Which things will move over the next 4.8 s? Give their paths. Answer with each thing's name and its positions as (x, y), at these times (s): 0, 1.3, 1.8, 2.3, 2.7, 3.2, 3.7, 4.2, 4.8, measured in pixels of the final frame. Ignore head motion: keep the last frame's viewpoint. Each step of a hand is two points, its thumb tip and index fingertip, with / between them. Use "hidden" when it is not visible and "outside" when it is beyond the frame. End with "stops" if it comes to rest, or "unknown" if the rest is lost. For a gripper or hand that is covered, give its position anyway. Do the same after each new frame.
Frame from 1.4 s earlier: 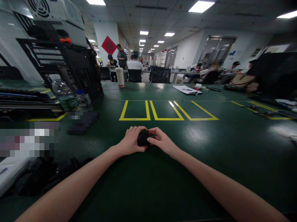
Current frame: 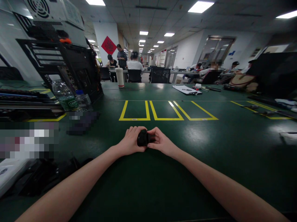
right hand: (149, 146)/(148, 135) (149, 143)/(149, 135) (149, 144)/(148, 134) (149, 142)/(148, 134) (151, 146)/(152, 135) (149, 140)/(146, 133) stops

